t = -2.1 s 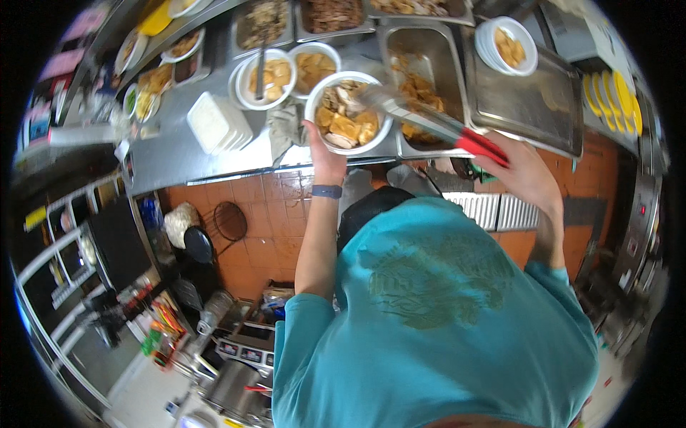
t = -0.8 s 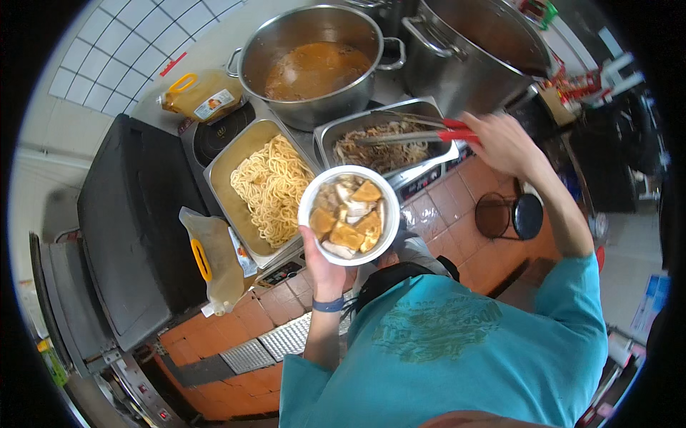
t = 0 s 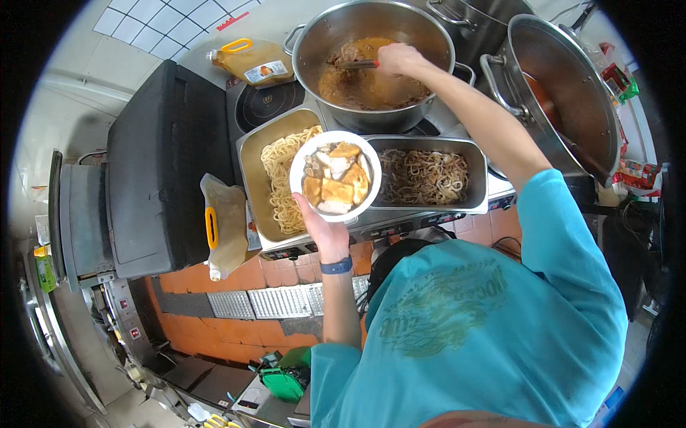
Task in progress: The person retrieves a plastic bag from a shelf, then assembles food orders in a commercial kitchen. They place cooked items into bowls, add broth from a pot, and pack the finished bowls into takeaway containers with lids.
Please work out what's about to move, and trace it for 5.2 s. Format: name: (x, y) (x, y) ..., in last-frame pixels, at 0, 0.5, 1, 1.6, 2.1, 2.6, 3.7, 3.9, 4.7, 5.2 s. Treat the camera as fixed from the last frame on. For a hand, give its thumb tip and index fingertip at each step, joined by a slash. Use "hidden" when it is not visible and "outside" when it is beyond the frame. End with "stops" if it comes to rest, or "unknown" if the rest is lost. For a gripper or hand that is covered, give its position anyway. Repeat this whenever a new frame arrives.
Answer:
white bowl of tofu and meat: (336, 177) (333, 142) (341, 150) (334, 156) (334, 158) (334, 156) (354, 220) (429, 241) (514, 210) (519, 207)
red-handled metal tongs: (359, 64) (414, 72) (417, 130) (420, 70) (401, 91) (434, 93) (457, 188) (457, 188) hidden hidden
long steel ladle: (579, 155) (579, 155) (579, 155) (579, 155) (579, 155) (579, 155) (579, 155) (569, 141) (602, 159) (632, 185)
left hand: (293, 194)/(309, 175) (290, 153)/(307, 137) (296, 157)/(317, 141) (291, 165)/(312, 149) (292, 166)/(313, 149) (291, 166)/(313, 147) (311, 241)/(327, 214) (392, 271)/(402, 235) (484, 217)/(493, 193) (487, 203)/(500, 184)
right hand: (387, 66)/(390, 65) (439, 92)/(447, 83) (446, 164)/(459, 140) (444, 84)/(458, 87) (414, 104)/(425, 100) (466, 141)/(475, 140) (580, 208)/(593, 190) (600, 165)/(606, 163) (640, 217)/(640, 208) unknown

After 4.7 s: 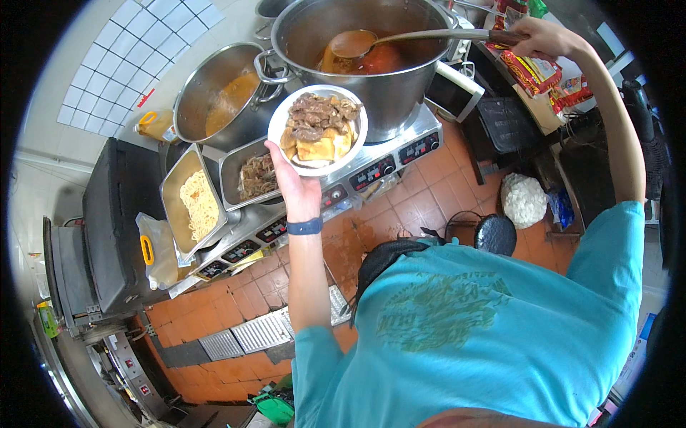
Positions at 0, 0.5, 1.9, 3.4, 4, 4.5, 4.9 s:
long steel ladle: (429, 35) (467, 25) (464, 47) (447, 17) (468, 59) (465, 49) (449, 22)
left hand: (265, 144)/(288, 126) (263, 131)/(290, 115) (258, 124)/(290, 108) (265, 136)/(291, 121) (261, 130)/(290, 115) (261, 127)/(289, 112) (261, 142)/(286, 124)
right hand: (517, 49)/(517, 45) (602, 87)/(585, 53) (625, 138)/(618, 100) (542, 33)/(544, 36) (615, 124)/(611, 90) (614, 114)/(611, 81) (563, 41)/(558, 46)

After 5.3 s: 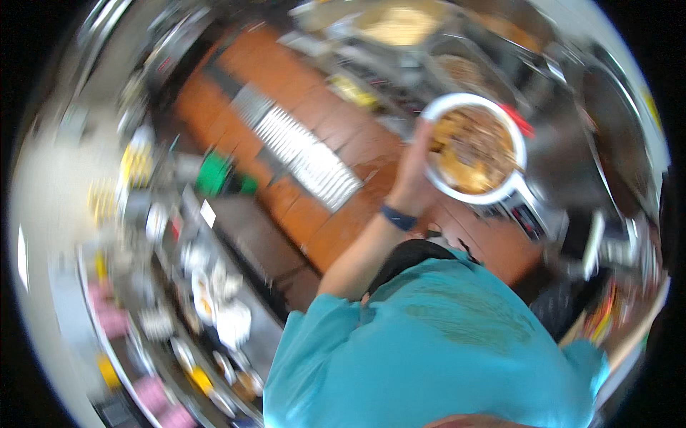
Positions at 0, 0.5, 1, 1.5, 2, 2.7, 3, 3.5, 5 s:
white bowl of tofu and meat: (473, 149) (325, 219) (266, 306) (294, 350) (313, 372) stops
small roll of clear film: hidden (292, 395) (292, 395) (292, 395) (291, 394) (269, 380) stops
left hand: (424, 123)/(448, 118) (281, 239)/(296, 218) (258, 332)/(260, 317) (302, 371)/(301, 366) (323, 387)/(320, 385) (305, 397)/(304, 397) (297, 399)/(300, 398) (307, 404)/(309, 401) (325, 391)/(320, 391)

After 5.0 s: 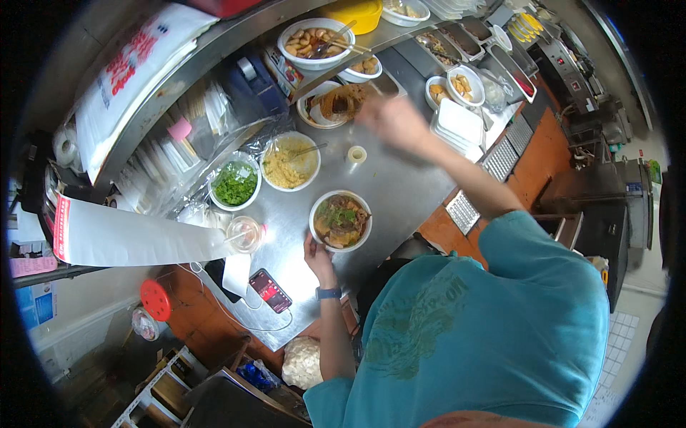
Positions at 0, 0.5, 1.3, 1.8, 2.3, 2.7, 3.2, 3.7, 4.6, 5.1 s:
yellow round lid: hidden hidden (357, 215) (355, 215) (357, 214) (359, 213) (360, 221) (360, 221) (360, 221) (349, 229)
white paper tissue: hidden hidden hidden hidden hidden hidden hidden hidden (395, 189) (338, 198)
left hand: (322, 244)/(313, 231) (336, 250)/(324, 241) (334, 235)/(324, 232) (334, 234)/(331, 229) (324, 202)/(322, 204) (358, 238)/(347, 239) (223, 277)/(225, 277) (193, 211)/(186, 211) (318, 237)/(319, 236) (315, 220)/(316, 220)
right hand: (369, 122)/(365, 116) (353, 10)/(351, 5) (377, 196)/(373, 190) (375, 193)/(372, 192) (347, 181)/(349, 182) (382, 224)/(373, 213) (401, 210)/(398, 205) (425, 225)/(422, 227) (385, 189)/(377, 185) (328, 201)/(332, 200)

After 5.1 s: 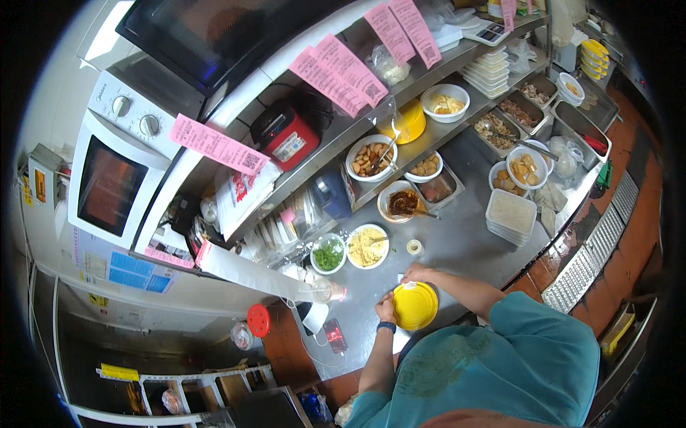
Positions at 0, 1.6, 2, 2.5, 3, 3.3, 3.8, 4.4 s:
yellow round lid: (414, 305) (409, 301) (433, 365) outside outside outside hidden hidden
white paper tissue: (403, 278) (463, 242) stops
pink order ticket: (390, 34) (458, 132) (461, 297) (437, 378) outside outside hidden hidden
left hand: (390, 292)/(391, 293) (405, 312)/(401, 306) (432, 372)/(428, 371) outside outside outside outside (484, 415)/(478, 412)
right hand: (401, 279)/(407, 278) (429, 150)/(427, 152) (434, 347)/(432, 333) outside outside outside outside outside

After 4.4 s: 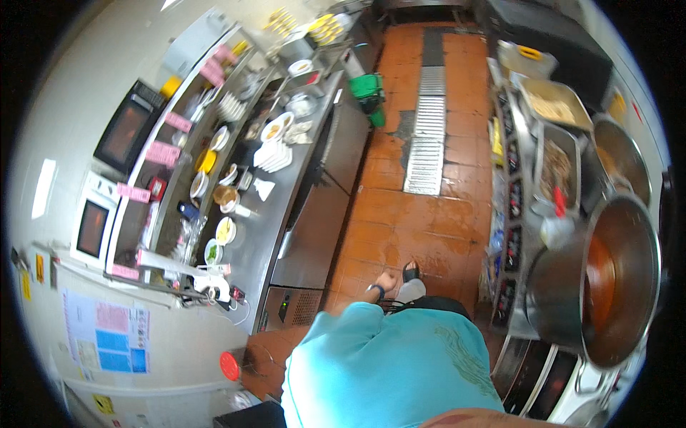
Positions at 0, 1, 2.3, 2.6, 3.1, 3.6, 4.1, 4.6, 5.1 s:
small roll of clear film: (244, 212) (244, 212) (244, 212) (244, 212) (244, 212) (244, 212) (244, 212) (244, 213) (231, 212)
white microwave door: (93, 228) (93, 228) (85, 281) (85, 283) (85, 283) (85, 283) hidden hidden hidden
white takeaway bowl with yellow lid: hidden hidden (99, 231) (100, 231) (105, 231) (194, 244) (271, 246) (267, 242) (235, 231)
left hand: (397, 275)/(394, 279) (314, 221)/(319, 226) (91, 281)/(84, 291) (106, 244)/(102, 246) (97, 238)/(101, 234) (193, 259)/(198, 256) (263, 263)/(264, 261) (255, 244)/(256, 245) (240, 218)/(235, 215)
right hand: (512, 332)/(514, 329) (355, 171)/(361, 173) (99, 223)/(97, 222) (97, 224)/(95, 224) (101, 219)/(99, 214) (201, 224)/(203, 226) (278, 232)/(280, 232) (250, 218)/(247, 208) (235, 207)/(234, 206)

